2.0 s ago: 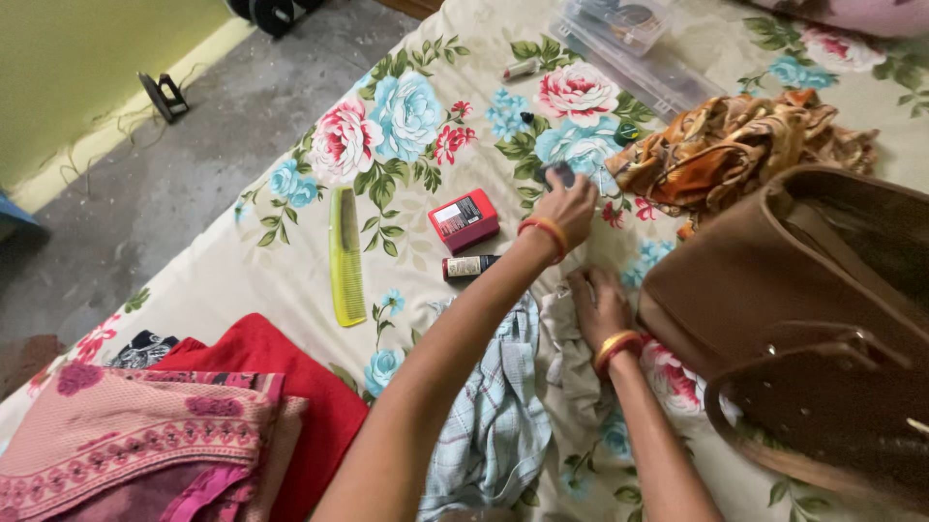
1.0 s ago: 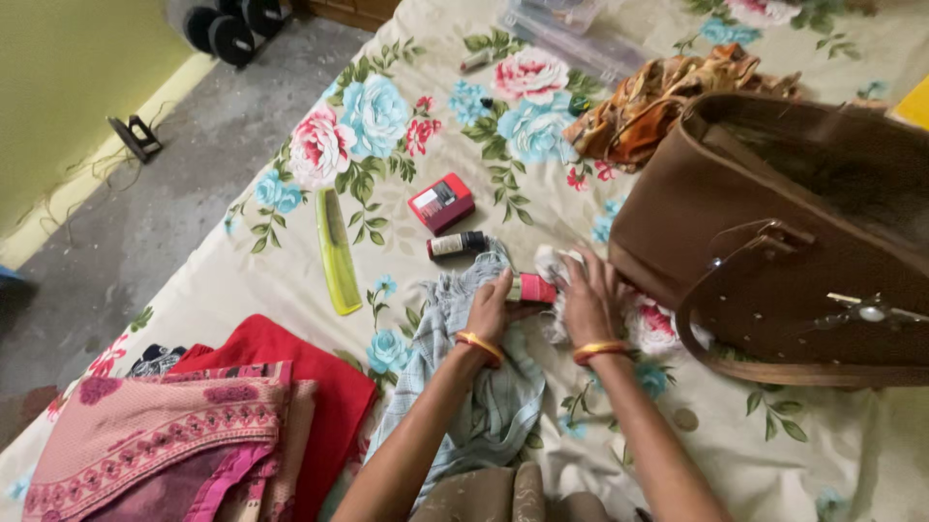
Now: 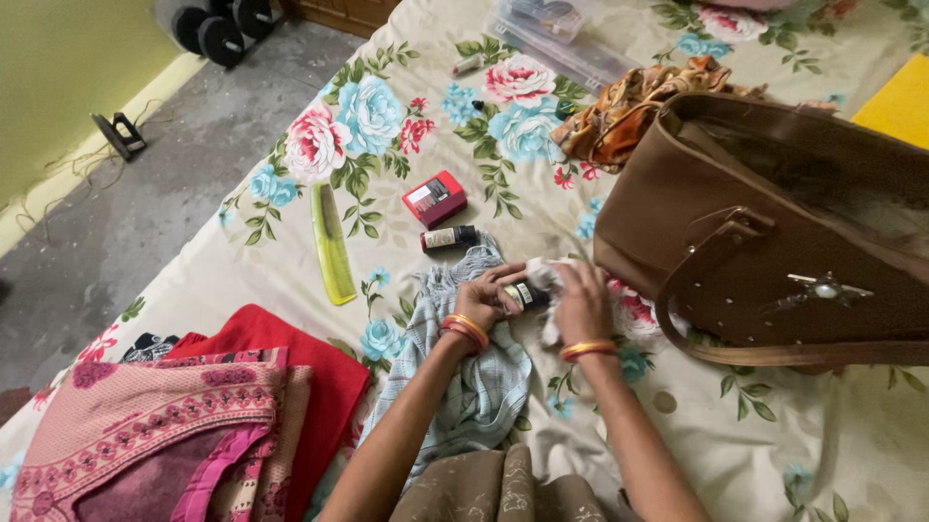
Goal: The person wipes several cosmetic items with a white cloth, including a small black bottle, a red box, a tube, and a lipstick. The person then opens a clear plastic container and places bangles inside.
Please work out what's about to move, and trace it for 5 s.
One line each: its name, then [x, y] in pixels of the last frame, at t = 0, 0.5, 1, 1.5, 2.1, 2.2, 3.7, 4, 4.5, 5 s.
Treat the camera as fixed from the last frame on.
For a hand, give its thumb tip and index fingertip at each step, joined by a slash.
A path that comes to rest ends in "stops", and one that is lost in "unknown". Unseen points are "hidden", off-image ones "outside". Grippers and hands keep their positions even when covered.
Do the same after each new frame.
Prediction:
black and red cosmetic tube: [523, 296] [511, 253] [444, 218] stops
white wiping cloth: [549, 289] [567, 286] [545, 277] [523, 202] [529, 219] [531, 219] [562, 225] [540, 231] [550, 267] [523, 279]
small silver lipstick: [467, 65] [467, 65] [467, 65] [467, 65] [470, 60] [476, 75] [506, 248] [502, 253] [536, 265] [454, 239]
left hand: [514, 312]/[518, 303] [486, 274]/[491, 250] [407, 248]/[423, 222] [452, 134]/[454, 112] [481, 105]/[470, 76] [480, 99]/[471, 92] [495, 237]/[491, 232] [503, 257]/[504, 248] [537, 274]/[540, 259] [519, 278]/[520, 254]
right hand: [576, 288]/[554, 264] [576, 284]/[588, 274] [556, 265]/[563, 257] [528, 192]/[539, 177] [545, 209]/[544, 190] [547, 208]/[547, 189] [537, 262]/[538, 247] [552, 246]/[558, 221] [557, 224]/[557, 245] [534, 238]/[531, 247]

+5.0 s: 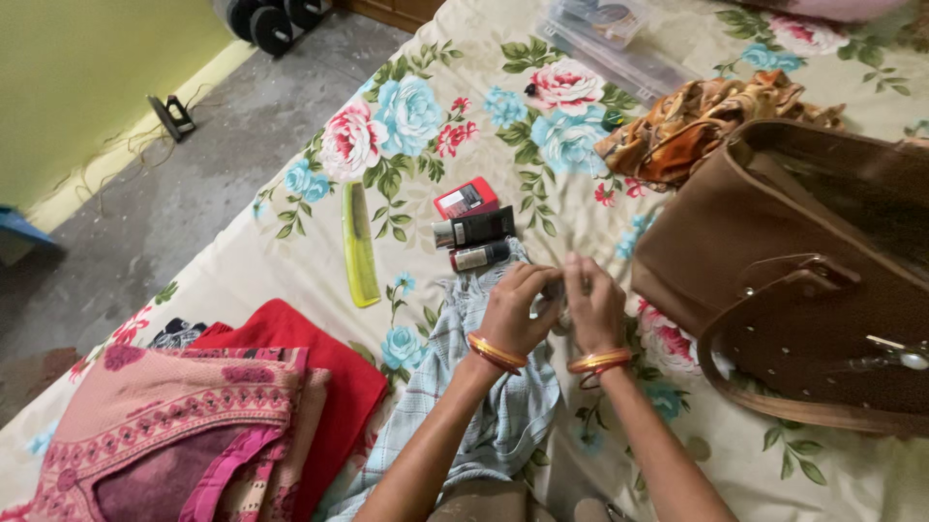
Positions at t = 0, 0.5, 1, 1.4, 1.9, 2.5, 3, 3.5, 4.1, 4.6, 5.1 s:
white wiping cloth: [559, 299] [574, 316] [564, 307] [552, 280] [602, 220] [568, 202] [608, 166] [598, 173] [610, 183] [560, 235] [554, 215]
small silver lipstick: [492, 251] [408, 216] [455, 253] stops
lime green comb: [359, 244] [359, 244] [371, 232] [495, 200] [560, 249] [536, 234] [547, 195] [554, 191] [531, 214] [535, 175] [507, 194]
left hand: [556, 300]/[559, 275] [420, 230]/[403, 219] [394, 262]/[355, 256] [481, 236]/[484, 242] [554, 268]/[548, 276] [538, 248]/[538, 250] [523, 243]/[525, 243] [525, 246]/[530, 238] [507, 253]/[507, 260] [526, 232]/[518, 234] [539, 200]/[514, 212]
right hand: [575, 258]/[570, 265] [590, 272]/[577, 291] [570, 278]/[586, 270] [559, 263]/[570, 247] [594, 179]/[597, 195] [548, 186]/[563, 192] [635, 124]/[613, 148] [599, 158]/[583, 178] [588, 167]/[591, 172] [577, 206]/[568, 210] [545, 222]/[549, 214]

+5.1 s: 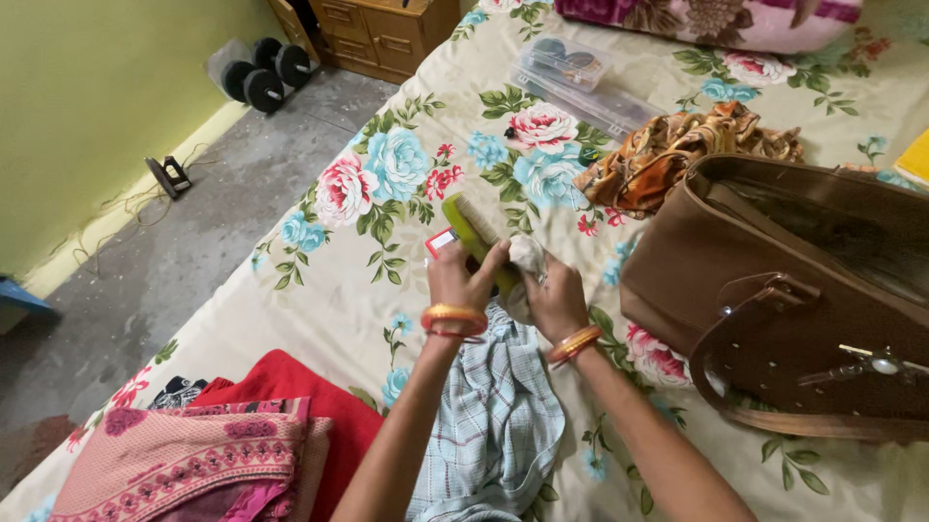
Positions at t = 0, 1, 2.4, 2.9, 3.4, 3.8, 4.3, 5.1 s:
white wiping cloth: [525, 257] [572, 279] [543, 283] stops
lime green comb: [479, 241] [499, 281] [402, 273] stops
metal safety pin: hidden hidden [551, 220] [535, 237] [538, 248] [424, 203] hidden hidden
left hand: [510, 243]/[489, 255] [503, 272]/[500, 272] [521, 229]/[514, 227] [527, 233]/[525, 251] [533, 237]/[526, 252] [427, 198]/[431, 207] [441, 214]/[441, 195] [443, 208]/[444, 173]
right hand: [519, 261]/[523, 253] [591, 231]/[578, 261] [555, 230]/[559, 223] [558, 253]/[541, 233] [547, 259]/[548, 247] [541, 274]/[556, 245] [541, 196]/[557, 196] [550, 200]/[561, 190]

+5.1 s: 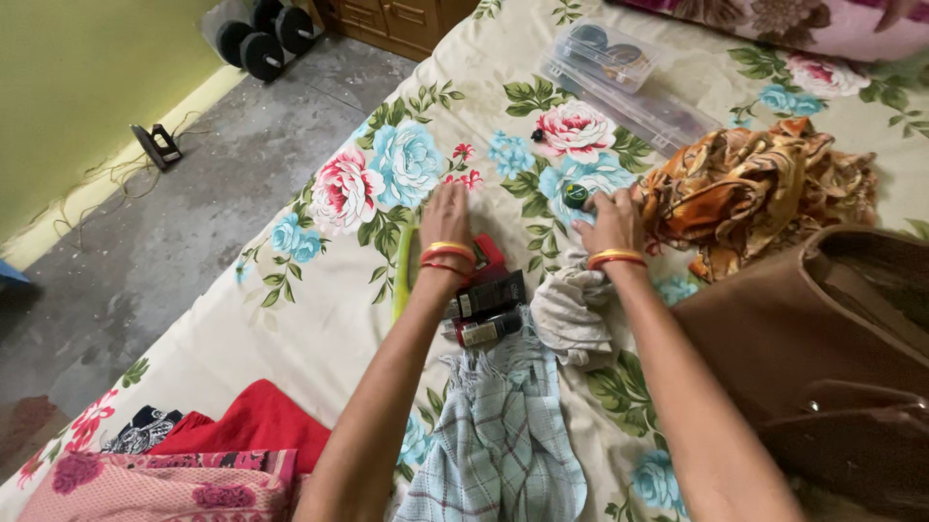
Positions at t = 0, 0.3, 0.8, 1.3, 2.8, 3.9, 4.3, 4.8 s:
white wiping cloth: [570, 313] [552, 310] [622, 276] [640, 321] [570, 277] [600, 350] [612, 393] [612, 393]
small dark green jar: [576, 196] [580, 216] [589, 259] [602, 321] [442, 244] stops
black hair tie: [539, 135] [539, 135] [539, 135] [539, 135] [539, 135] [558, 279] [594, 336] [583, 339]
left hand: [454, 220]/[458, 181] [547, 217]/[579, 176] [579, 272]/[590, 221] [599, 340]/[582, 259] [506, 214]/[499, 192] [556, 275]/[553, 276] [580, 323]/[577, 313] [574, 322]/[580, 309]
right hand: [577, 221]/[591, 210] [542, 294]/[557, 272] [613, 277]/[634, 254] [643, 288]/[630, 292] [562, 251]/[579, 272] [583, 366]/[574, 319] [600, 354]/[608, 344] [677, 351]/[671, 333]

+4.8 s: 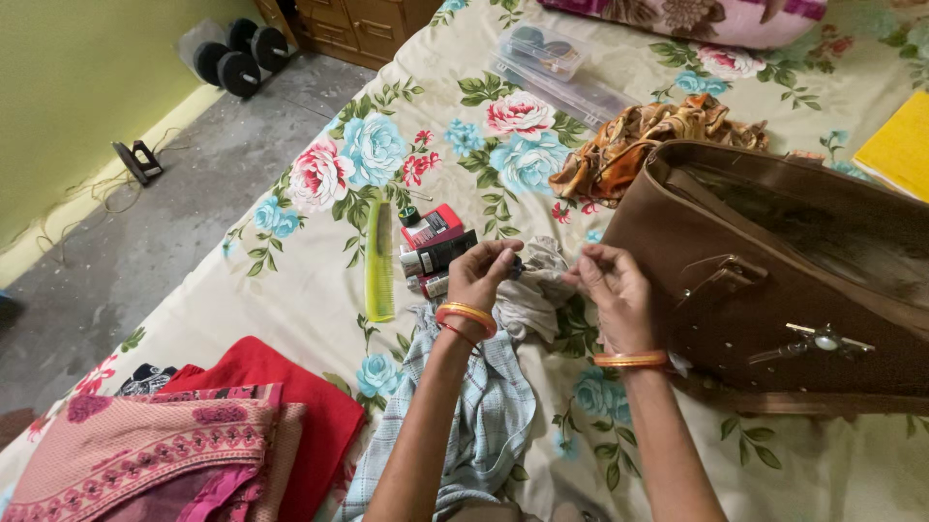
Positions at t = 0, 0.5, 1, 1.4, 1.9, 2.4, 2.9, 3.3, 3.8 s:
white wiping cloth: [534, 290] [534, 290] [534, 290] [534, 290] [538, 279] [512, 276] [525, 286] [535, 286] [543, 287]
black hair tie: [515, 267] [521, 273] [545, 272] [505, 288] [485, 283] [490, 279] [503, 292] [493, 266] [471, 257]
left hand: [510, 256]/[516, 247] [513, 261]/[516, 250] [540, 287]/[544, 261] [474, 282]/[480, 283] [485, 265]/[498, 278] [486, 275]/[491, 270] [501, 293]/[504, 279] [489, 260]/[487, 251] [456, 262]/[467, 251]
right hand: [585, 264]/[583, 254] [535, 286]/[537, 274] [557, 253]/[562, 250] [544, 267]/[551, 255] [539, 273]/[555, 252] [534, 290]/[532, 267] [549, 300]/[534, 271] [538, 295]/[539, 267] [549, 297]/[559, 276]

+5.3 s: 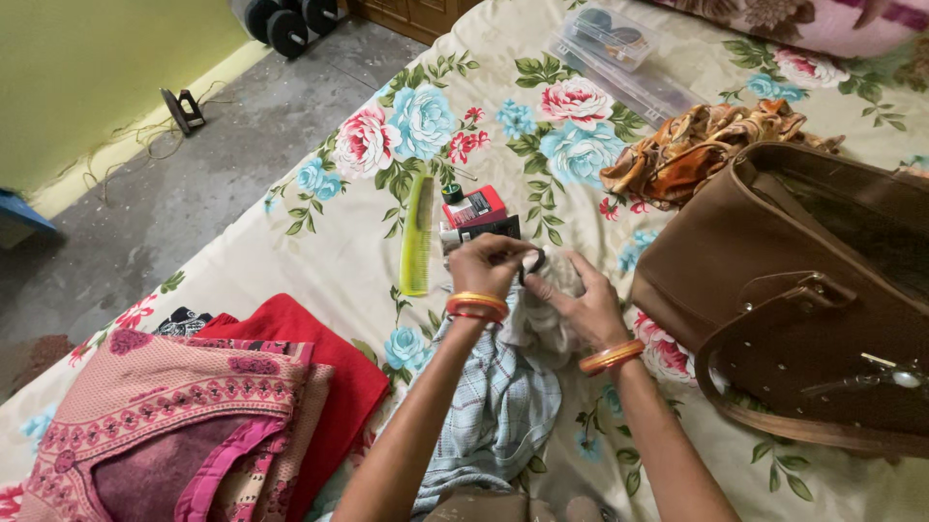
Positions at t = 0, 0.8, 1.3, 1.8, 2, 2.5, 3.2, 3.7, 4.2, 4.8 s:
white wiping cloth: [544, 304] [579, 321] [579, 321] [571, 281] [685, 285] [770, 330] [594, 280] stops
black hair tie: [533, 261] [423, 226] stops
brown leather handbag: [791, 297] [791, 297] [861, 340] outside outside stops
orange patterned scarf: [700, 151] [700, 151] [700, 151] [700, 151] [700, 151] [700, 151] [743, 147] [833, 178] [818, 182] [818, 182]
long clear plastic case: [629, 80] [629, 80] [629, 80] [629, 80] [629, 80] [629, 80] [629, 80] [629, 80] [628, 73] [608, 175]
small clear bangle box: [610, 36] [610, 36] [610, 36] [610, 36] [610, 36] [610, 36] [610, 36] [610, 36] [621, 30] [590, 125]
left hand: [528, 250]/[522, 241] [436, 237]/[442, 223] [672, 260]/[679, 202] [603, 308]/[623, 279] [692, 254]/[682, 230] [730, 278]/[745, 243] [575, 226]/[577, 193] [573, 216]/[573, 192] [570, 213]/[569, 192] [594, 216]/[602, 197]
right hand: [533, 283]/[547, 260] [582, 260]/[614, 213] [656, 275]/[682, 264] [748, 289]/[767, 285] [708, 282]/[710, 257] [780, 316]/[776, 289] [617, 173]/[610, 151] [717, 91]/[739, 68] [652, 138]/[689, 101] [654, 246]/[682, 201]

